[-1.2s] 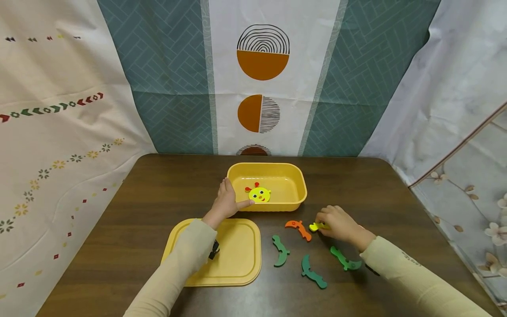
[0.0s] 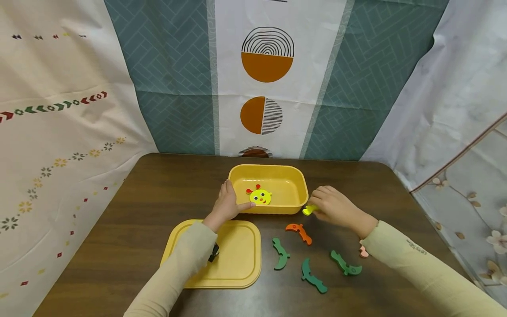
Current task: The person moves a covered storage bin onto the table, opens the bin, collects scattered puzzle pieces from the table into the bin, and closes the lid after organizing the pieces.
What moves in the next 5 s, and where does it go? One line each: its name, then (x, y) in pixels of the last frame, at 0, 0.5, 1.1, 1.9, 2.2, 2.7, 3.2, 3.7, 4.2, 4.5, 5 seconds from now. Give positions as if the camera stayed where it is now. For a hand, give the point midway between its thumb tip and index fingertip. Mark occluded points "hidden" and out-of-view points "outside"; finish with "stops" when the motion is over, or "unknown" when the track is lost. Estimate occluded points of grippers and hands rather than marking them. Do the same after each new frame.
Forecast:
yellow curved puzzle piece: (310, 210) (300, 201) (289, 195) (273, 200) (272, 200) (271, 200) (273, 199) (276, 195) stops
right hand: (310, 209) (300, 198) (289, 193) (273, 200) (272, 200) (272, 200) (273, 200) (278, 195) (290, 192) (299, 190) (318, 190)

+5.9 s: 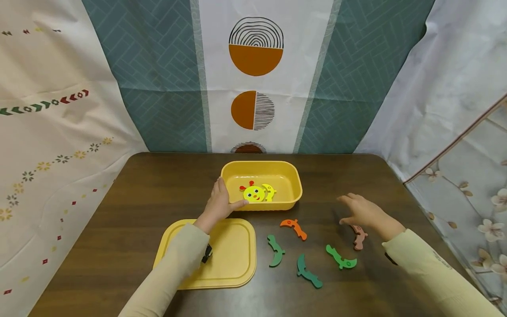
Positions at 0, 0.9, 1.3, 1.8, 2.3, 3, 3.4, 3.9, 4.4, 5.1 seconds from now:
pink curved puzzle piece: (360, 237) (360, 236) (359, 237) (357, 236) (356, 235) (351, 231) (349, 226) (339, 226) (322, 221) (302, 206)
right hand: (336, 212) (346, 233) (349, 235) (350, 237) (350, 237) (347, 230) (343, 223) (333, 217) (320, 210) (301, 195)

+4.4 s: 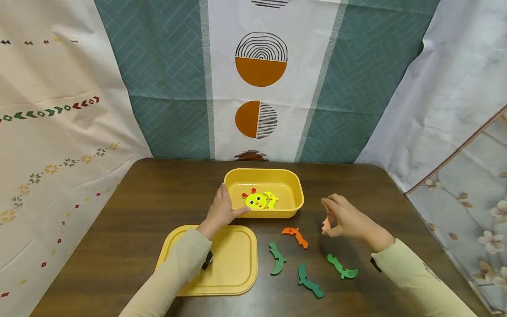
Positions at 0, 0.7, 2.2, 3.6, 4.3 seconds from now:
pink curved puzzle piece: (327, 222) (308, 206) (287, 196) (278, 201) (277, 201)
right hand: (321, 217) (302, 202) (282, 193) (273, 197) (272, 197)

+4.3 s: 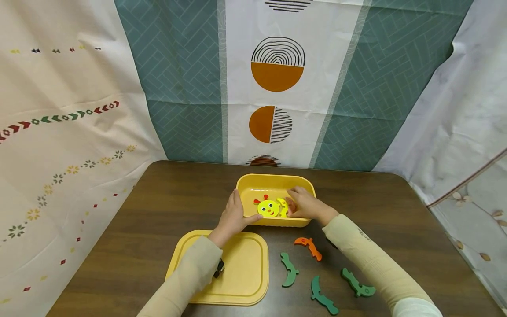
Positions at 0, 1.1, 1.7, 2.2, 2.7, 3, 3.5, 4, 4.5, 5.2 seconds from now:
right hand: (285, 204) (286, 201) (289, 202) (293, 204) (296, 206) (297, 210) (306, 219) (312, 227) (313, 238) (311, 247)

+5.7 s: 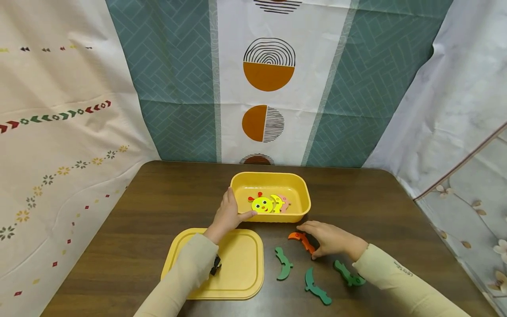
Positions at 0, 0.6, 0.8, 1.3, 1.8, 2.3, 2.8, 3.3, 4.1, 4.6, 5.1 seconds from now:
orange curved puzzle piece: (303, 240) (303, 239) (304, 239) (305, 238) (307, 232) (306, 225) (305, 211) (301, 200) (299, 193) (298, 193) (294, 192)
right hand: (303, 243) (303, 245) (303, 245) (303, 244) (305, 238) (304, 231) (301, 217) (299, 206) (295, 199) (294, 199) (291, 198)

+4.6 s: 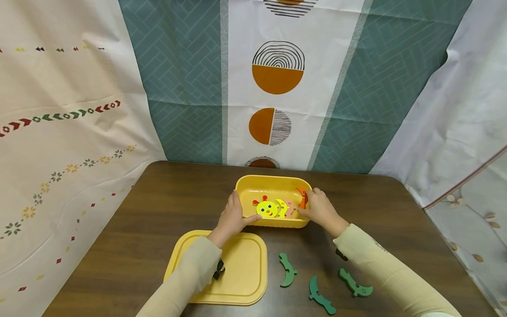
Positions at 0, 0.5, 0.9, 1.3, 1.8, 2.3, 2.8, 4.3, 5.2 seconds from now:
orange curved puzzle piece: (304, 197) (300, 196) (300, 196) (299, 196) (299, 210) stops
right hand: (300, 203) (297, 202) (296, 201) (295, 201) (297, 199) (304, 196) (310, 199) (331, 240) (340, 276)

